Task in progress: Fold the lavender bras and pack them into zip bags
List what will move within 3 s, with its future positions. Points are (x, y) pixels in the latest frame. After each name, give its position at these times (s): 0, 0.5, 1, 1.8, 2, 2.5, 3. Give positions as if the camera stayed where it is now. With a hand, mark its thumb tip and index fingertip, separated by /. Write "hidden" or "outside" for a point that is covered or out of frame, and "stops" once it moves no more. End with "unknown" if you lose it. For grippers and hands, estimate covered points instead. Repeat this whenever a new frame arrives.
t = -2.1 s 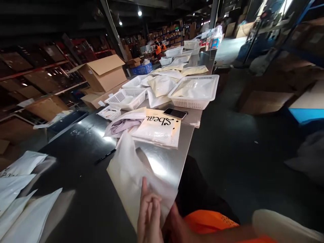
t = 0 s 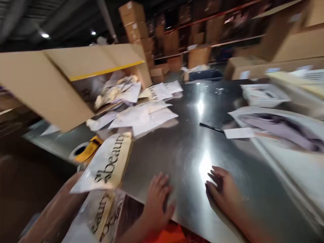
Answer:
cream and white zip bag with barcode label: (107, 162) (105, 162) (124, 155) (170, 178) (172, 175) (177, 181) (186, 175)
left hand: (167, 200)/(169, 187) (118, 176)/(115, 172) (88, 144)/(84, 153) (145, 224)/outside (151, 229)/outside (132, 204)/(125, 217) (167, 202)/(165, 190)
right hand: (210, 179)/(216, 172) (210, 178)/(212, 173) (214, 173)/(215, 171) (179, 229)/outside (150, 234)/outside (220, 196)/(233, 221) (246, 202)/(257, 230)

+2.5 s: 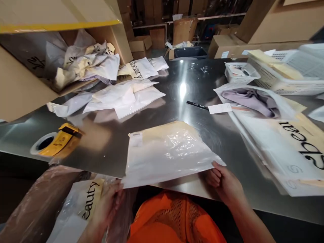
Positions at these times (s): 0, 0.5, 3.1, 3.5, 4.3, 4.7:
cream and white zip bag with barcode label: (170, 154) (177, 148) (129, 137) (121, 138) stops
lavender bra: hidden hidden (295, 167) (196, 155) (191, 164) (191, 161)
left hand: (127, 181)/(121, 192) (162, 172)/(159, 163) (135, 148)/(134, 144) (180, 157)/(192, 153) (132, 152)/(151, 149) (123, 147)/(125, 133)
right hand: (207, 160)/(216, 176) (229, 160)/(234, 179) outside (231, 167)/(224, 158) (310, 187)/(272, 162) (298, 198)/(286, 206)

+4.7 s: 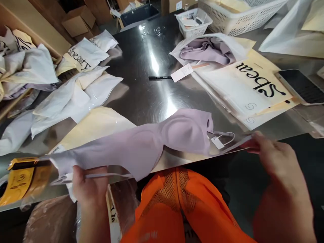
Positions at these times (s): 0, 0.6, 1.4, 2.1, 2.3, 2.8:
lavender bra: (159, 140) (162, 140) (162, 137) (161, 138) (160, 137) (165, 135)
left hand: (79, 160)/(80, 143) (110, 154)/(97, 148) (152, 138)/(151, 141) (142, 136)/(139, 142) (138, 139)/(136, 143) (162, 134)/(157, 139)
right hand: (255, 131)/(248, 142) (197, 122)/(203, 122) (158, 146)/(162, 148) (166, 153)/(173, 160) (175, 154)/(183, 163) (198, 148)/(204, 155)

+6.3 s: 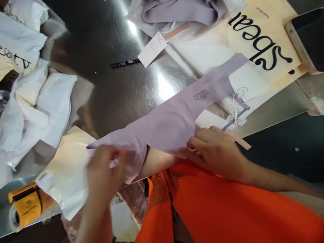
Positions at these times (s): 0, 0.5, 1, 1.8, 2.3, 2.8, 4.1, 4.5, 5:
lavender bra: (154, 132) (155, 130) (142, 135) (134, 143) (123, 149) (117, 152) (111, 179) (140, 150) (141, 151)
left hand: (143, 145)/(136, 150) (163, 132)/(159, 134) (84, 155)/(75, 158) (100, 156)/(94, 149) (79, 159)/(85, 160) (25, 187)/(41, 184) (38, 216)/(46, 207) (87, 176)/(100, 168) (166, 176)/(167, 159)
right hand: (186, 140)/(197, 140) (178, 148)/(177, 150) (223, 71)/(228, 65) (219, 57)/outside (140, 138)/(139, 107) (153, 120)/(159, 106) (150, 139)/(144, 119) (137, 182)/(130, 166) (167, 189)/(155, 191)

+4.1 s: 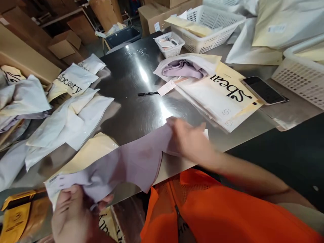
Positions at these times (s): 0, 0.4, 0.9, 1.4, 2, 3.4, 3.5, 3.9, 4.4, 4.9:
lavender bra: (142, 159) (160, 145) (159, 149) (158, 154) (156, 154) (158, 149) (158, 149) (158, 148) (155, 151) (158, 149)
left hand: (86, 180)/(84, 181) (125, 154)/(129, 156) (179, 176)/(179, 161) (168, 189)/(169, 176) (132, 179)/(132, 183) (134, 164)/(136, 165) (132, 165)/(136, 165) (132, 167)/(136, 166) (132, 172)/(129, 166) (132, 174)/(129, 170)
right hand: (172, 131)/(167, 121) (154, 179)/(147, 164) (184, 171)/(175, 170) (153, 139)/(149, 130) (138, 149)/(137, 141) (138, 149)/(140, 151) (138, 149)/(141, 150) (138, 151)/(141, 152) (142, 148)/(143, 144) (160, 154)/(157, 147)

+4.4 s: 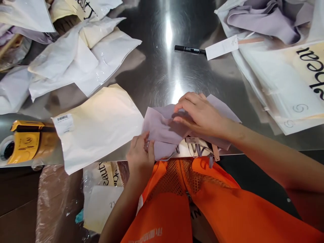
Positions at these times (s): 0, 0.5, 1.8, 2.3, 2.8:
lavender bra: (188, 126) (188, 125) (188, 126) (153, 107) (134, 109)
left hand: (151, 140)/(149, 132) (151, 141)/(146, 136) (206, 147)/(199, 117) (153, 115)/(159, 113) (80, 112)/(130, 93)
right hand: (174, 118)/(174, 113) (188, 131)/(185, 122) (236, 120)/(233, 113) (221, 169)/(215, 159) (257, 125)/(252, 107)

